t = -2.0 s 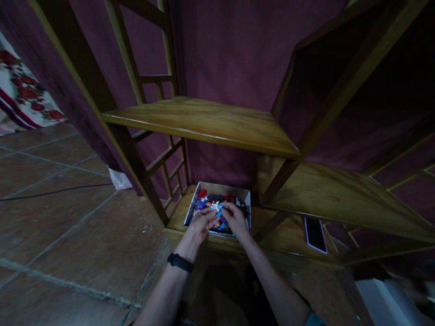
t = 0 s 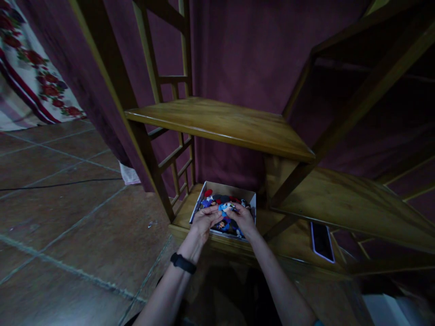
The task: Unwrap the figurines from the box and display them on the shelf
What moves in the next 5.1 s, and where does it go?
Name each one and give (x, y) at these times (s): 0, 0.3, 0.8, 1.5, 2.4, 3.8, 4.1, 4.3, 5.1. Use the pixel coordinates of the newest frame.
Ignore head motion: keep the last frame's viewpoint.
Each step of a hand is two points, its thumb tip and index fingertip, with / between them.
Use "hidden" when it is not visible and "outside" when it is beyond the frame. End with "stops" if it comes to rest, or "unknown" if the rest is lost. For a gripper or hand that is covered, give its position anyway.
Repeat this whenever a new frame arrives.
blue and white figurine on a blue base: (226, 208) (223, 207) (224, 206) (224, 206) (224, 207) (231, 240) (240, 246) (249, 239) (259, 182)
left hand: (222, 213)/(220, 208) (221, 212)/(218, 204) (223, 213)/(220, 205) (222, 211)/(220, 204) (225, 215)/(220, 207) (235, 263)/(231, 236) (257, 286)/(245, 238) (267, 280)/(252, 229) (283, 236)/(235, 159)
right hand: (227, 212)/(226, 204) (232, 209)/(230, 202) (230, 210)/(229, 204) (231, 208)/(229, 204) (231, 210)/(229, 205) (246, 258)/(236, 233) (263, 278)/(248, 238) (301, 276)/(268, 234) unknown

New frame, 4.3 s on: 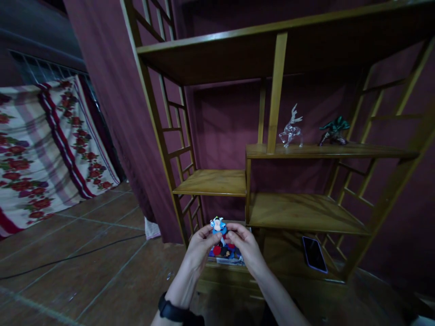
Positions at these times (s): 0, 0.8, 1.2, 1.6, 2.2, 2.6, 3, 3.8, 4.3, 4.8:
blue and white figurine on a blue base: (218, 227) (212, 209) (210, 213) (206, 213) (203, 209) (194, 198) (191, 185) (183, 183) stops
left hand: (222, 235)/(221, 226) (217, 218)/(209, 205) (209, 222)/(207, 215) (205, 222)/(205, 214) (201, 219)/(199, 212) (192, 207)/(190, 201) (185, 202)/(184, 196) (176, 250)/(175, 244) (183, 268)/(181, 262) (185, 272)/(184, 267)
right hand: (231, 233)/(227, 227) (215, 210)/(213, 200) (211, 215)/(211, 206) (208, 216)/(207, 208) (202, 213)/(202, 203) (193, 200)/(192, 192) (189, 187)/(188, 181) (183, 183)/(182, 178) stops

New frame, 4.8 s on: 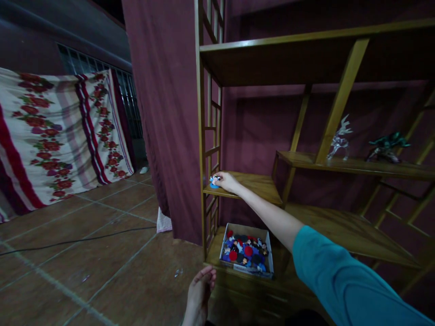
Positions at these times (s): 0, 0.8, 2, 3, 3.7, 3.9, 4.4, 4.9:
blue and white figurine on a blue base: (215, 182) (303, 222) (281, 222) (280, 222) (282, 224) (285, 224) (287, 224) (289, 227)
left hand: (214, 274)/(212, 268) (240, 287)/(239, 277) (239, 292)/(237, 283) (239, 292)/(238, 284) (241, 287)/(238, 279) (240, 281)/(238, 275) (237, 269)/(236, 264) (241, 244)/(241, 246)
right hand: (215, 183)/(213, 178) (307, 222)/(304, 215) (287, 223)/(281, 217) (286, 224)/(283, 216) stops

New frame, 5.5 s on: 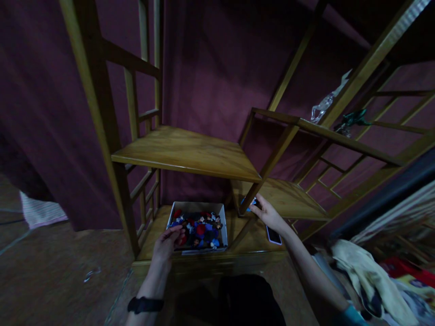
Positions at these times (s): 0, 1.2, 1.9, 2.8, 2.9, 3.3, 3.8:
round red base: (182, 241) (182, 241) (182, 241) (188, 233) (189, 233) (192, 229) (181, 228)
left hand: (180, 232)/(181, 228) (176, 230)/(175, 225) (170, 228)/(169, 223) (189, 239)/(192, 235) (193, 235)/(195, 231) (195, 231)/(193, 227) (183, 230)/(181, 225)
right hand: (250, 207)/(248, 196) (224, 255)/(215, 252) (203, 235)/(202, 229) (214, 222)/(213, 222) (212, 222)/(210, 222) (208, 222)/(205, 223) (212, 229)/(207, 229)

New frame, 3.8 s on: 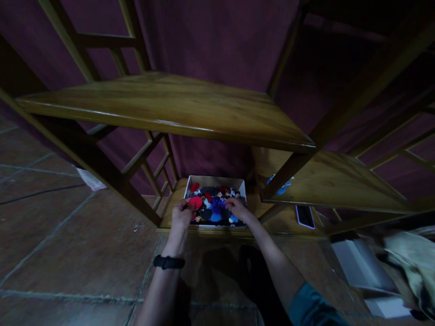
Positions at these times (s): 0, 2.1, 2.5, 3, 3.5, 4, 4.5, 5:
small blue and white figurine: hidden (231, 201) (235, 193) (239, 191) (239, 193) (241, 193) (236, 196) (233, 195)
round red base: (196, 202) (197, 207) (189, 214) stops
left hand: (196, 205)/(195, 200) (196, 211)/(198, 206) (206, 209)/(208, 200) (202, 209)/(206, 205) (218, 210)/(218, 206) (214, 205)/(217, 204) (215, 219)/(216, 214) (219, 213)/(219, 207)
right hand: (229, 205)/(224, 204) (230, 196)/(229, 195) (237, 191)/(238, 189) (239, 189)/(240, 186) (241, 190)/(241, 186) (241, 191)/(241, 188) (236, 196)/(236, 192) (235, 198)/(235, 192)

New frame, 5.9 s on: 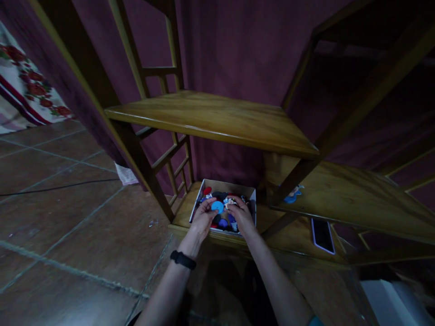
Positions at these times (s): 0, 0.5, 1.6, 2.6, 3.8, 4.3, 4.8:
small blue and white figurine: (229, 203) (226, 202) (224, 204) (223, 206) (218, 206) (222, 214) (264, 253)
round light blue base: (217, 206) (218, 206) (220, 210) (219, 212) (218, 213) (223, 222) (266, 270)
left hand: (219, 211)/(216, 200) (223, 209)/(221, 205) (217, 206)/(217, 208) (217, 209)/(216, 209) (214, 212)/(213, 208) (218, 220)/(216, 216) (256, 257)/(254, 251)
right hand: (230, 206)/(228, 198) (226, 205)/(226, 196) (224, 207)/(224, 198) (222, 210)/(221, 201) (223, 209)/(221, 205) (226, 217)/(225, 214) (283, 268)/(274, 258)

